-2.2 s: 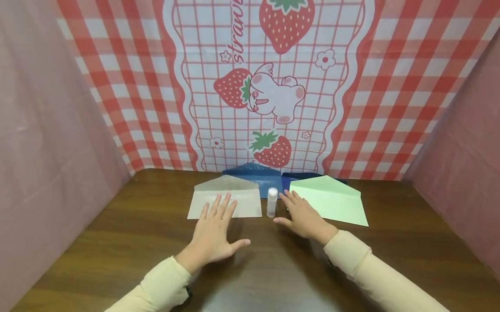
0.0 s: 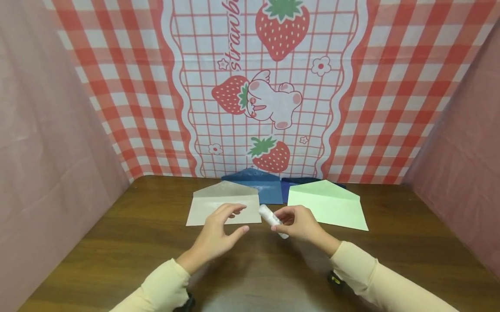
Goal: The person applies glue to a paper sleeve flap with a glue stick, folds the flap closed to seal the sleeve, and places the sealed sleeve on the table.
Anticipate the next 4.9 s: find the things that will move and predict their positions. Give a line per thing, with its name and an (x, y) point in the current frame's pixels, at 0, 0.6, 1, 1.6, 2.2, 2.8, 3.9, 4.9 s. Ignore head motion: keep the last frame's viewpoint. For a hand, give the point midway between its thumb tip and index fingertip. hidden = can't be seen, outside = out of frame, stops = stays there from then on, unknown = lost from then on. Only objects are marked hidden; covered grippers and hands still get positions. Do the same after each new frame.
white glue stick: (274, 222) (269, 235) (269, 240) (272, 246) (275, 252) (278, 251) (274, 250) (270, 247)
translucent glue stick cap: (264, 211) (255, 227) (253, 234) (254, 241) (244, 241) (234, 242) hidden hidden
left hand: (253, 216) (263, 228) (263, 235) (264, 242) (259, 246) (238, 241) (241, 246) (266, 245)
right hand: (278, 222) (275, 239) (275, 243) (278, 247) (278, 255) (283, 254) (279, 253) (274, 246)

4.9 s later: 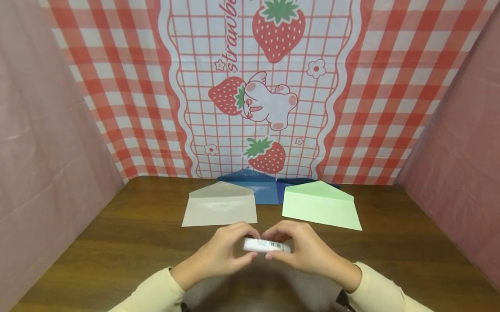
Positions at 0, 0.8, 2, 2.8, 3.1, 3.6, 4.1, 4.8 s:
white glue stick: (266, 246) (262, 239) (256, 243) (256, 242) (260, 248) (260, 243) (262, 252) (260, 247)
right hand: (270, 245) (279, 238) (275, 239) (275, 238) (277, 245) (279, 240) (280, 248) (279, 246)

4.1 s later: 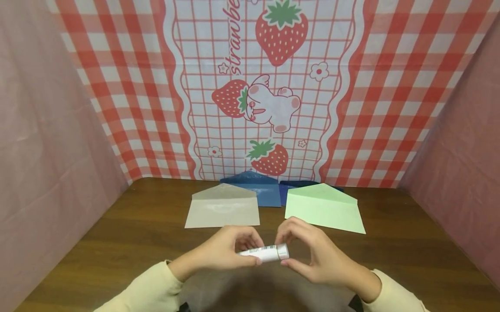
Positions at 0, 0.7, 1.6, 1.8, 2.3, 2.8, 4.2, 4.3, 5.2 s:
white glue stick: (264, 254) (263, 249) (269, 236) (275, 228) (295, 214) (293, 213) (285, 221) (283, 225) (260, 245)
beige paper envelope: (223, 208) (223, 208) (223, 208) (223, 208) (223, 208) (224, 208) (275, 253) (279, 260) (278, 265)
left hand: (266, 254) (264, 251) (272, 238) (268, 231) (216, 195) (198, 193) (243, 223) (245, 230) (249, 262)
right hand: (282, 250) (281, 248) (277, 230) (283, 223) (301, 208) (298, 209) (288, 214) (286, 219) (262, 242)

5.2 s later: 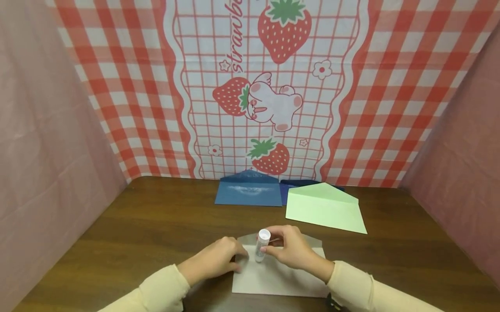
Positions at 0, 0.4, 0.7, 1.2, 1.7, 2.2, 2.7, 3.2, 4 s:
white glue stick: (262, 245) (257, 246) (261, 246) (284, 248) (304, 247) (303, 240) (257, 244) (273, 247) (306, 248)
right hand: (263, 242) (258, 243) (262, 243) (285, 246) (305, 245) (303, 240) (259, 241) (274, 242) (305, 245)

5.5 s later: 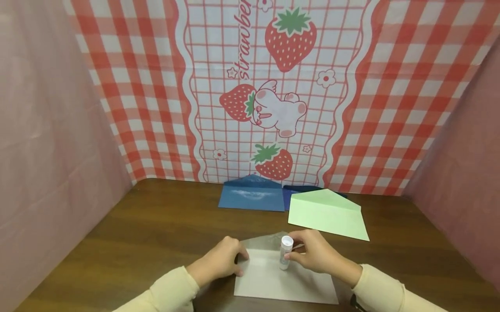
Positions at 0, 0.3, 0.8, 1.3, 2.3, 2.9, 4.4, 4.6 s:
white glue stick: (286, 252) (303, 254) (318, 254) (321, 236) (309, 232) (297, 260) (285, 258) (285, 259)
left hand: (250, 265) (250, 266) (249, 265) (270, 230) (281, 257) (280, 264) (274, 266) (273, 263)
right hand: (287, 250) (303, 251) (319, 251) (321, 227) (305, 223) (291, 252) (282, 250) (282, 251)

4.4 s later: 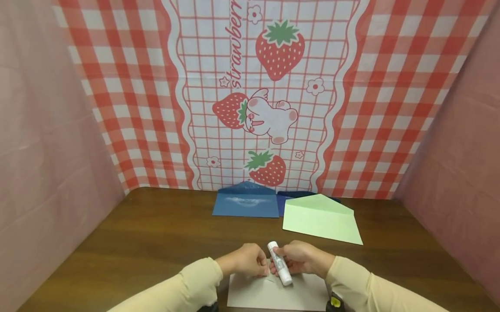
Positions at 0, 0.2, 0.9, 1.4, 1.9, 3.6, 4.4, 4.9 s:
white glue stick: (280, 263) (280, 264) (294, 264) (296, 256) (313, 254) (330, 255) (323, 243) (320, 237)
beige paper envelope: (277, 284) (278, 284) (278, 282) (278, 281) (277, 272) (181, 235) (176, 234) (176, 234)
light green paper envelope: (320, 219) (320, 219) (320, 219) (320, 219) (320, 219) (320, 219) (319, 217) (312, 225)
left hand: (269, 272) (268, 268) (266, 264) (252, 260) (246, 261) (167, 223) (292, 234) (288, 252)
right hand: (276, 255) (276, 256) (288, 254) (291, 247) (307, 242) (322, 243) (322, 232) (318, 227)

